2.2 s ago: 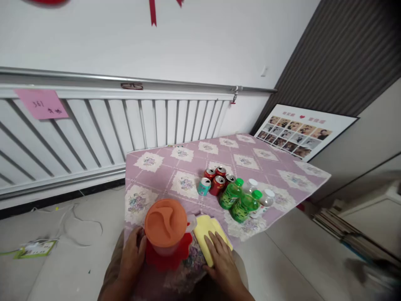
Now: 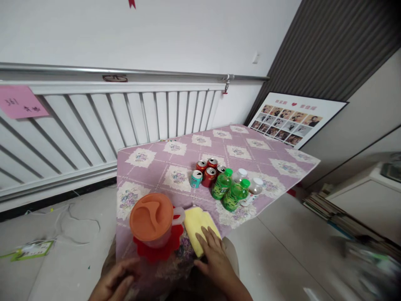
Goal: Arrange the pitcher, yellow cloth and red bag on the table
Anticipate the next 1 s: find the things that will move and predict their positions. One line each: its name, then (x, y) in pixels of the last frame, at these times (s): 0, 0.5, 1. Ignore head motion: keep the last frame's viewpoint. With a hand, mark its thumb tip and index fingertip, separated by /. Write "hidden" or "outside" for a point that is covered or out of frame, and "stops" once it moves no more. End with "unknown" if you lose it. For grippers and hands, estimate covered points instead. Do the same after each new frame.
left hand: (133, 272)/(139, 262) (131, 234)/(126, 223) (138, 237)/(139, 224)
right hand: (199, 259)/(195, 233) (193, 255)/(188, 241) (175, 254)/(177, 231)

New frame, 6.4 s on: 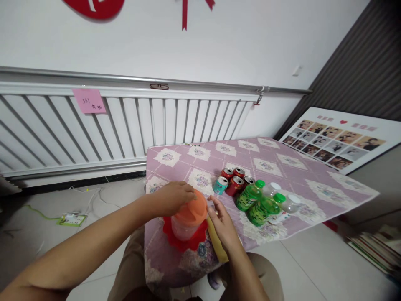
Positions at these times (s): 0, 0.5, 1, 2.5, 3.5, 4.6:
clear plastic pitcher: (186, 227) (193, 223) (200, 222) (202, 224) (197, 224) (190, 222)
right hand: (208, 206)/(208, 196) (208, 200)/(206, 208) stops

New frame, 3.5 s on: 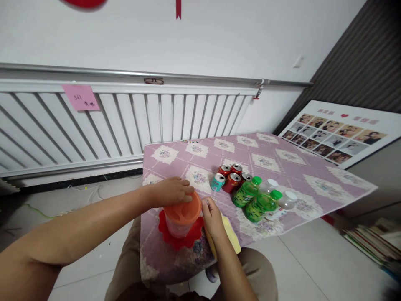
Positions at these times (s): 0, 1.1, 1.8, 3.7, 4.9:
clear plastic pitcher: (181, 227) (173, 226) (181, 227) (177, 227) (179, 220)
left hand: (184, 200)/(184, 201) (180, 214)/(178, 215) (178, 201)/(185, 202) (180, 207)/(186, 193) (186, 193)/(187, 193)

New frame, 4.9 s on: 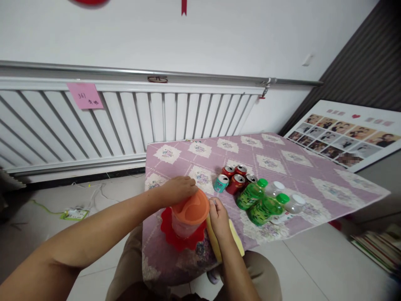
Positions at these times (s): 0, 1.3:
left hand: (189, 195)/(190, 194) (179, 204)/(193, 210)

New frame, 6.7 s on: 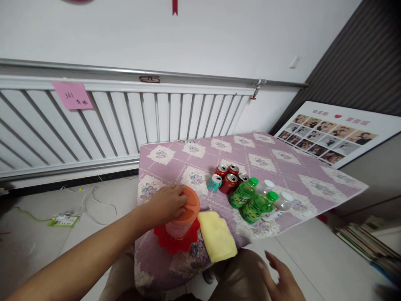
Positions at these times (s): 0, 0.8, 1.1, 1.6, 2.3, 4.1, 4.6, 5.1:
orange pitcher lid: (186, 204) (187, 205) (187, 204) (189, 205) (185, 203) (185, 204) (179, 203) (179, 198)
left hand: (182, 207)/(183, 205) (187, 206)/(186, 206) (188, 204)/(184, 203) (184, 197)/(184, 193) (173, 210)/(181, 210) (185, 200)/(186, 200) (174, 200)/(179, 204) (169, 191)/(179, 194)

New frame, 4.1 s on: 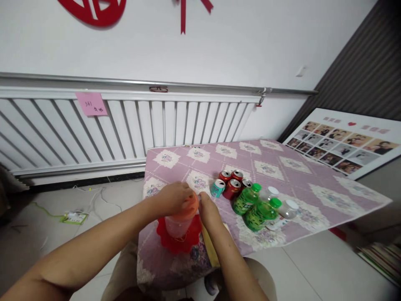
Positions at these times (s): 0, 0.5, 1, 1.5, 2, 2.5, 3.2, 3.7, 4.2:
orange pitcher lid: (186, 205) (181, 203) (181, 198) (176, 190) (175, 184) (176, 184) (177, 183) (178, 189) (182, 187)
left hand: (187, 201)/(188, 201) (177, 200)/(180, 205) (172, 192)/(182, 195) (178, 194)/(179, 192) (180, 189)/(181, 186) unknown

